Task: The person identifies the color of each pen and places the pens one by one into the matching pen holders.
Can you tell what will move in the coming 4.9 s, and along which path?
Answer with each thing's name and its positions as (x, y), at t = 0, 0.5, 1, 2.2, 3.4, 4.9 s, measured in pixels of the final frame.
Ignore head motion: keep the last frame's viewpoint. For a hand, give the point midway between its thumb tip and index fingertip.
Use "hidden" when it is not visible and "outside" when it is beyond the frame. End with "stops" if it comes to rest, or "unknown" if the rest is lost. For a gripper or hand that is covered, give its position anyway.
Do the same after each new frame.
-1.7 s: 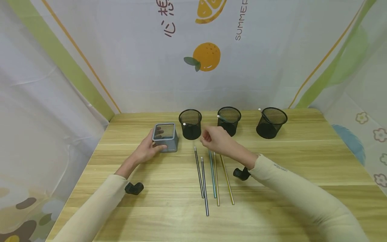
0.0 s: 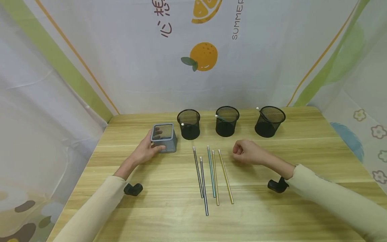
yellow pencil: (226, 177) (226, 177) (226, 177) (229, 176) (240, 169) (236, 154)
right hand: (231, 155) (230, 159) (222, 161) (225, 165) (233, 158) (233, 146)

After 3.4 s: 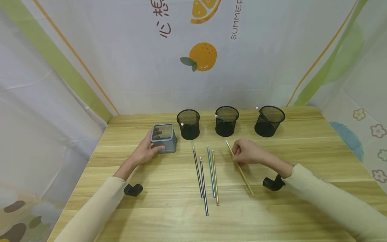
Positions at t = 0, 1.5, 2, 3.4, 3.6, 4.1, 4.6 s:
yellow pencil: (240, 169) (236, 154) (231, 150) (190, 139) (186, 135) (178, 127) (171, 133)
right hand: (233, 158) (233, 146) (228, 142) (189, 138) (183, 134) (175, 127) (170, 131)

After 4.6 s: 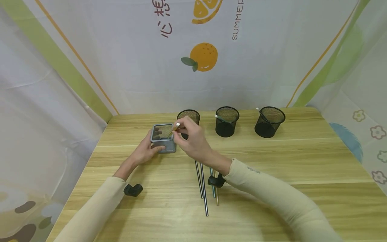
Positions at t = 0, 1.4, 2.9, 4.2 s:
yellow pencil: (216, 188) (216, 188) (216, 188) (215, 179)
right hand: (171, 131) (176, 147) (213, 148) (213, 161)

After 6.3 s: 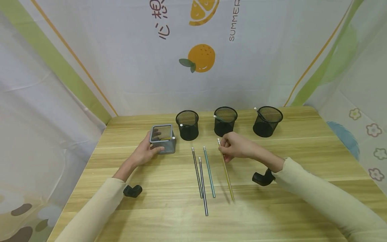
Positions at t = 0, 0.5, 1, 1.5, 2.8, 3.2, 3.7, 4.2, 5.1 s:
yellow pencil: (226, 170) (226, 165) (222, 158) (218, 150) (216, 133) (215, 129) (212, 122) (207, 120) (196, 121)
right hand: (218, 151) (219, 146) (219, 140) (218, 136) (223, 121) (222, 118) (220, 113) (218, 110) (204, 113)

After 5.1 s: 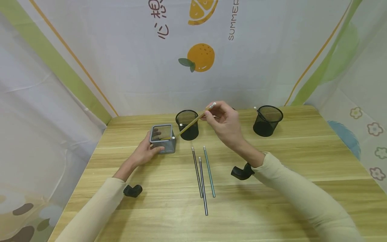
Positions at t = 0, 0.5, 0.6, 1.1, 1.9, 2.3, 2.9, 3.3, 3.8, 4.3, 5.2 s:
yellow pencil: (195, 120) (192, 121) (191, 121) (189, 119) (166, 129) (163, 133) (166, 135) stops
right hand: (203, 113) (197, 113) (197, 114) (194, 113) (166, 123) (158, 129) (161, 132) (171, 128) (184, 143) (198, 152) (206, 160)

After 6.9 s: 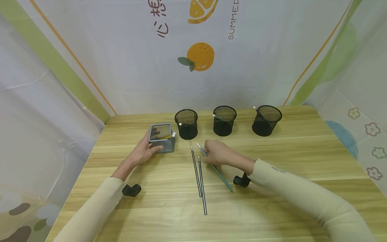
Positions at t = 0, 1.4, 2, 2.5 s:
teal pencil: (215, 167) (219, 155) (228, 145) (235, 132)
right hand: (204, 158) (211, 145) (223, 134) (233, 124)

